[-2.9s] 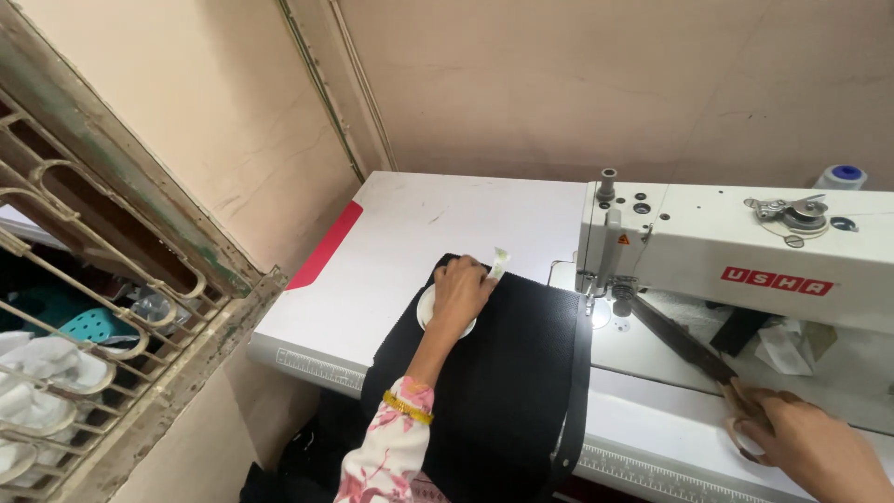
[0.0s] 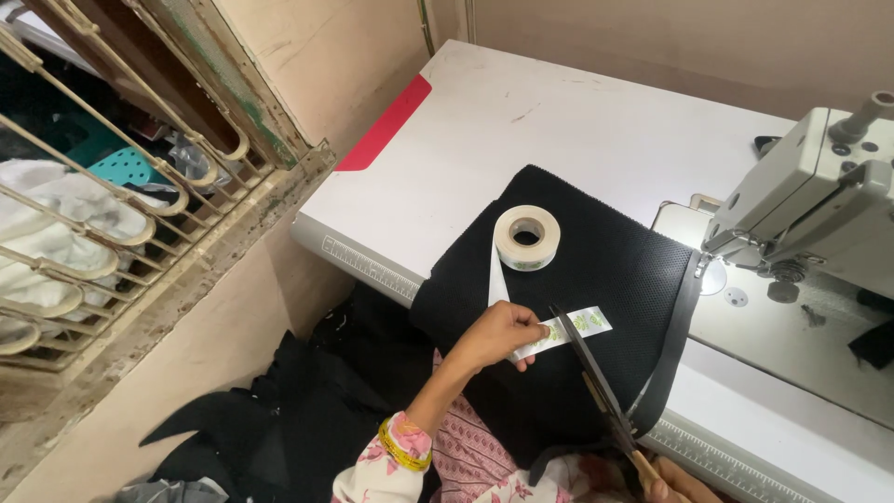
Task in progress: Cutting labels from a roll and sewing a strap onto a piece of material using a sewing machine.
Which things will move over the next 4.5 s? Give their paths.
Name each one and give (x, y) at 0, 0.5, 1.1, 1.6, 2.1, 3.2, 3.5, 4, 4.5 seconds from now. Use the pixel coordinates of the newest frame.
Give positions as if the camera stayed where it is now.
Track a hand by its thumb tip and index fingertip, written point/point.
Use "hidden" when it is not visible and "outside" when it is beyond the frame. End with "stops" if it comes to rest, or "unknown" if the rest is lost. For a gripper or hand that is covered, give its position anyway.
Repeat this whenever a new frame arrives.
white label roll: (527, 238) (524, 237) (524, 234) (524, 234) (524, 234) (524, 234) (524, 234) (524, 215) (780, 314)
large brass-handled scissors: (615, 419) (617, 418) (777, 429) (829, 381) (871, 381) stops
cut white label piece: (587, 323) (587, 316) (587, 307) (617, 321) (761, 450) outside hidden hidden hidden
left hand: (548, 330)/(540, 344) (546, 328)/(538, 341) (578, 315)/(578, 296) (607, 328)/(607, 318) (749, 427)/(764, 454) unknown
right hand: (658, 466)/(654, 469) (657, 458)/(649, 475) (774, 495)/(800, 485) (807, 426)/(843, 406) (773, 454)/(770, 432) outside outside (837, 411)/(856, 389) (773, 417)/(810, 310)

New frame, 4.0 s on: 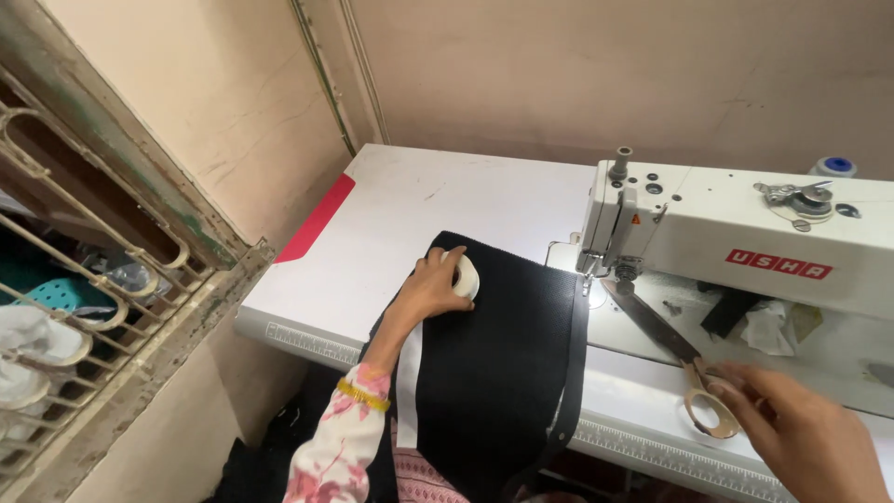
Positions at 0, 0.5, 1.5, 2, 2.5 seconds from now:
white label roll: (460, 278) (626, 314) (772, 410) (679, 388) (689, 384)
left hand: (472, 313)/(463, 248) (676, 398)/(632, 251) (753, 426)/(756, 355) (662, 392)/(678, 373) (678, 434)/(670, 339)
right hand: (717, 392)/(727, 372) (643, 392)/(655, 310) (879, 378)/(786, 332) (708, 379)/(685, 344) (713, 378)/(706, 343)

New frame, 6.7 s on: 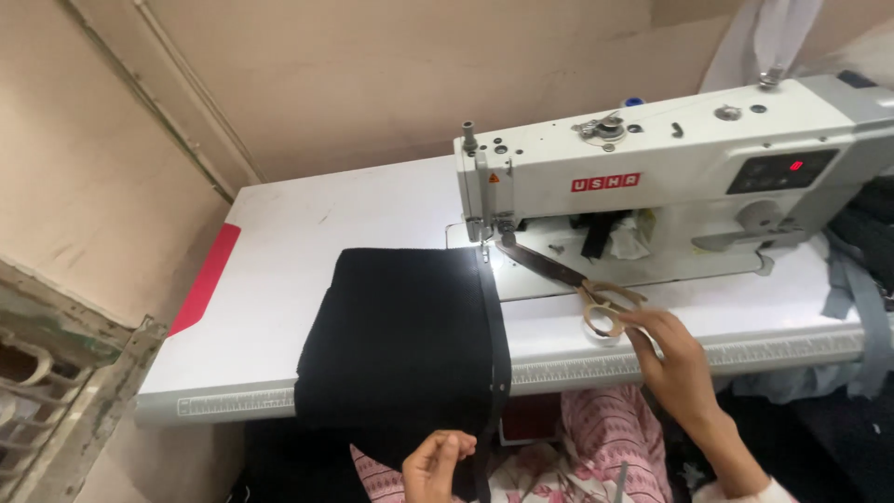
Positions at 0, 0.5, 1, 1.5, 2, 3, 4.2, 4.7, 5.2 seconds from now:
large brass-handled scissors: (580, 284) (626, 274) (630, 288) (650, 294) stops
black mesh fabric panel: (405, 342) (405, 342) (405, 342) (405, 342) (386, 315) (385, 296) (401, 300) (401, 300) (404, 290)
dark binding tape: (499, 349) (499, 349) (499, 349) (515, 375) (489, 376) (482, 362) (498, 349) (495, 344) (493, 339)
right hand: (633, 335)/(629, 315) (638, 309)/(638, 284) (641, 330)/(644, 305) (554, 360)/(550, 346) (498, 380)/(491, 365) (493, 376)/(486, 365) (526, 376)/(501, 355) (512, 330)/(495, 314) (503, 298)/(490, 286)

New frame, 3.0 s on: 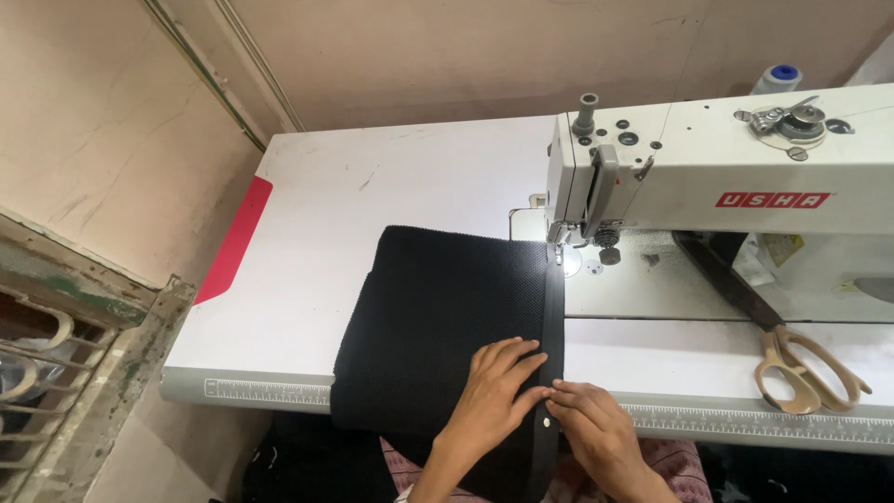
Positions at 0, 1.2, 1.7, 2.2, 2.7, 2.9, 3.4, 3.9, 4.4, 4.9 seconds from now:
black mesh fabric panel: (450, 342) (462, 331) (461, 328) (462, 308) (452, 326) (460, 340) (476, 354) (474, 367) stops
black strap with buckle: hidden hidden hidden hidden hidden hidden (665, 303) (811, 484) (654, 486) (474, 379)
dark binding tape: (548, 398) (565, 378) (564, 373) (561, 367) (559, 393) (559, 393) (564, 407) (566, 355) stops
left hand: (544, 389)/(537, 361) (554, 374)/(554, 344) (550, 327)/(553, 297) (548, 291)/(551, 264) (545, 279)/(546, 253) (549, 306)/(554, 279) (575, 354)/(586, 339) (736, 481)/(758, 423) outside/(644, 473) (420, 364)/(429, 311)
right hand: (558, 414)/(553, 401) (593, 410)/(564, 380) (583, 354)/(562, 332) (573, 312)/(558, 296) (643, 248)/(645, 231) (640, 224)/(647, 216) (683, 314)/(682, 278) outside outside (536, 458)/(513, 423)

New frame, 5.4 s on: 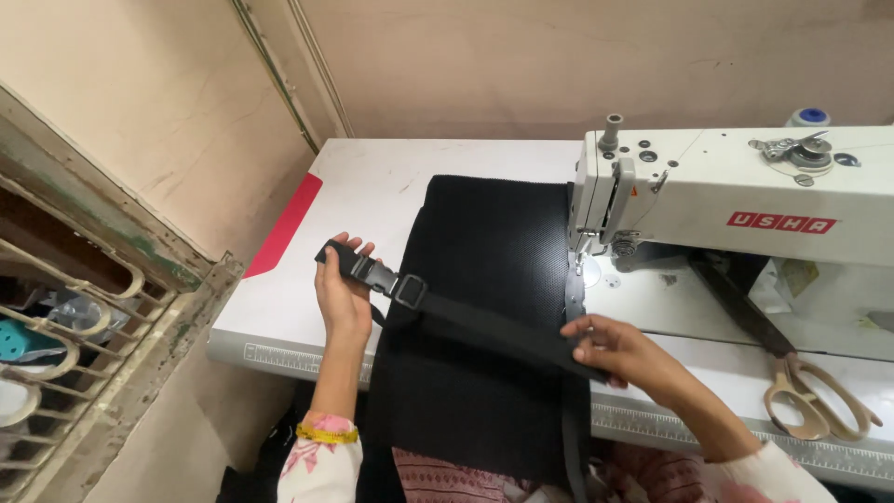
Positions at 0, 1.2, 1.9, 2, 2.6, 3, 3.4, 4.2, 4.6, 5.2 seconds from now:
black strap with buckle: (405, 289) (430, 268) (431, 276) stops
dark binding tape: (576, 405) (713, 316) (694, 330) (696, 335) (685, 283) (685, 275) (683, 280) (681, 274) (704, 283) (713, 342)
left hand: (327, 247)/(345, 236) (576, 310)/(563, 306) (603, 291)/(597, 296) (598, 301)/(591, 301) (596, 312)/(590, 313) (578, 309)/(576, 318) (586, 351)/(581, 353) (569, 337)/(549, 344) (582, 320)/(577, 301) (570, 304)/(568, 301)
right hand: (575, 354)/(563, 338) (729, 318)/(719, 303) (703, 331)/(698, 318) (701, 335)/(698, 322) (669, 287)/(661, 276) (684, 276)/(672, 268) (679, 279)/(664, 267) (678, 276)/(666, 268) (729, 294)/(727, 281) (776, 370)/(782, 354)

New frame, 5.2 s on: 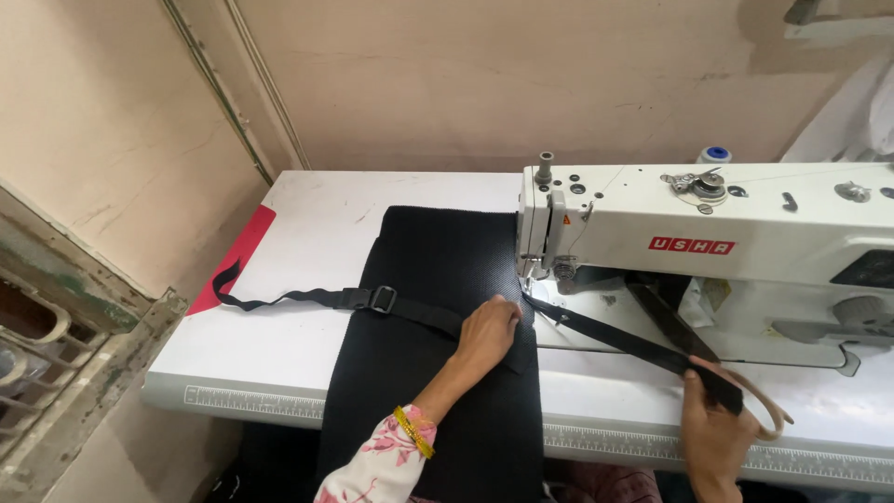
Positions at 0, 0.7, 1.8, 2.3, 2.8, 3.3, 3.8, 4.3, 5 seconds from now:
black mesh fabric panel: (437, 349) (437, 349) (437, 349) (437, 349) (437, 349) (437, 349) (425, 334) (430, 301) (435, 294)
black strap with buckle: (380, 299) (377, 297) (376, 292) (375, 295) (375, 300) (377, 297) (377, 297) (385, 269) (387, 261)
dark binding tape: (643, 348) (635, 345) (532, 365) (515, 383) (516, 403) (526, 402) (521, 392) (521, 367) (522, 358)
left hand: (517, 321)/(515, 318) (467, 364)/(484, 343) (531, 337)/(531, 335) (504, 325)/(497, 329) (496, 323)/(499, 307) (510, 352)/(508, 325) (521, 408)/(513, 371) (520, 363)/(515, 329) (512, 368)/(518, 350)
right hand: (697, 370)/(701, 355) (677, 372)/(684, 356) (552, 403)/(549, 386) (535, 440)/(524, 422) (525, 482)/(517, 471) (535, 488)/(530, 478) (529, 476)/(519, 471) (531, 427)/(519, 413) (536, 413)/(526, 397)

